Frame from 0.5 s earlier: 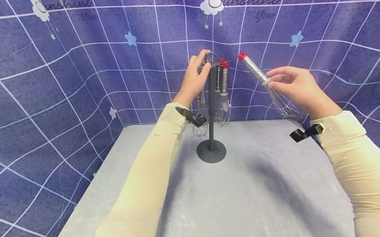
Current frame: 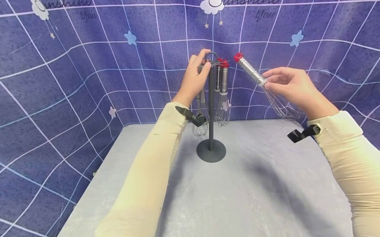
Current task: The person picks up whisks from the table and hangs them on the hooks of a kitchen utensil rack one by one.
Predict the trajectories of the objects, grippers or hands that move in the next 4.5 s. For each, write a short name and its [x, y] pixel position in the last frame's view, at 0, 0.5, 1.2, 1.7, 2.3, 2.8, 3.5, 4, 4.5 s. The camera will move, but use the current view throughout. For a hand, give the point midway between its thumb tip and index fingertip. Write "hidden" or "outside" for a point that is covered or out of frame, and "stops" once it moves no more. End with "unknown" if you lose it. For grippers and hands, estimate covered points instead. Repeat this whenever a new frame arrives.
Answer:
steel whisk with red cap: [264, 83] [261, 85] [259, 86] [256, 88] [253, 89] [249, 91] [239, 95] [235, 97] [231, 98]
right hand: [260, 82] [258, 83] [255, 84] [253, 86] [251, 88] [246, 90] [237, 95] [234, 96] [229, 98]

